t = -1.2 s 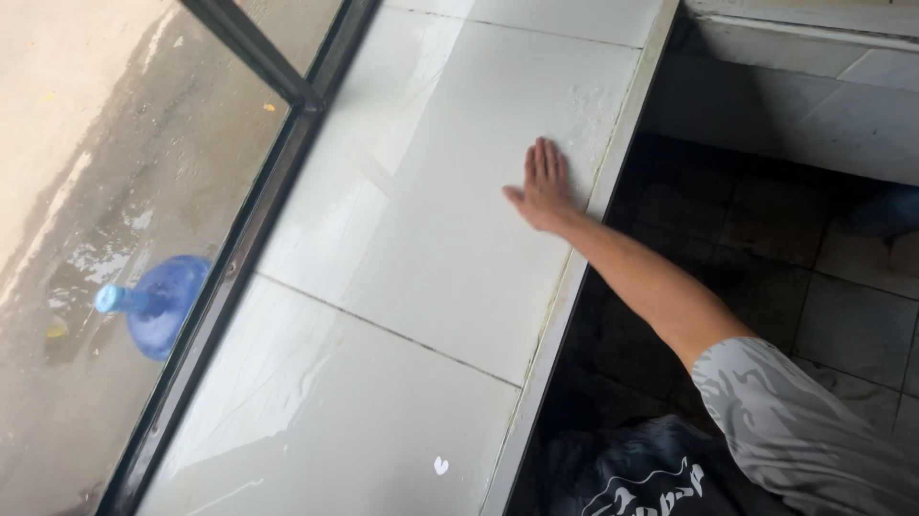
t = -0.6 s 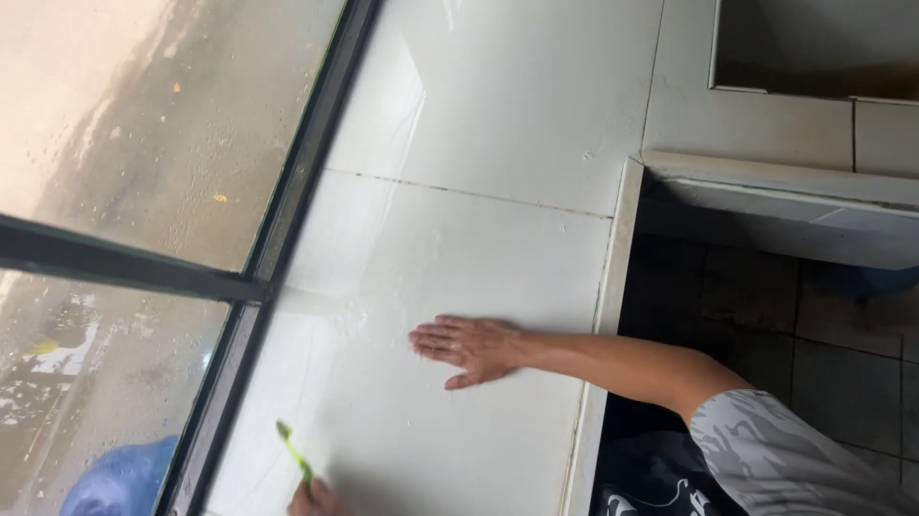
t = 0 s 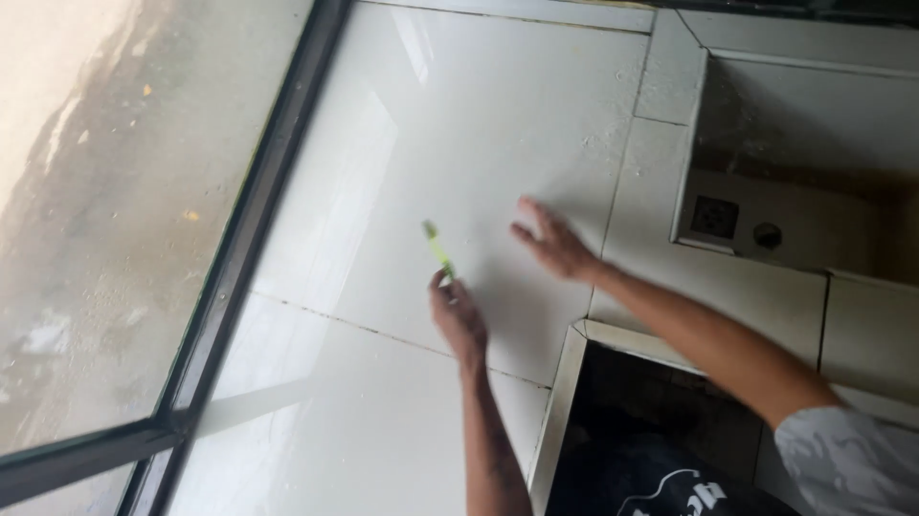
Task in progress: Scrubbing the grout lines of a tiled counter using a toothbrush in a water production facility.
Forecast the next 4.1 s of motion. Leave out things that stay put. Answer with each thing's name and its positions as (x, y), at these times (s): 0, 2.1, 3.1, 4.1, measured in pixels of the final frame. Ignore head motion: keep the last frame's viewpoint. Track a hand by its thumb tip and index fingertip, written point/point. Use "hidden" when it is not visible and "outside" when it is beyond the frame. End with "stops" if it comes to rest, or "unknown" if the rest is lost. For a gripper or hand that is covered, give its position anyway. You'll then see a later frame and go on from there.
green toothbrush: (442, 258) (610, 196) (799, 208) (849, 202)
left hand: (455, 283)/(443, 272) (667, 111)/(661, 78) (568, 200)/(547, 174) (862, 240)/(833, 227)
right hand: (511, 229)/(519, 207) (605, 183)/(609, 210) (798, 182)/(778, 193) (861, 188)/(838, 185)

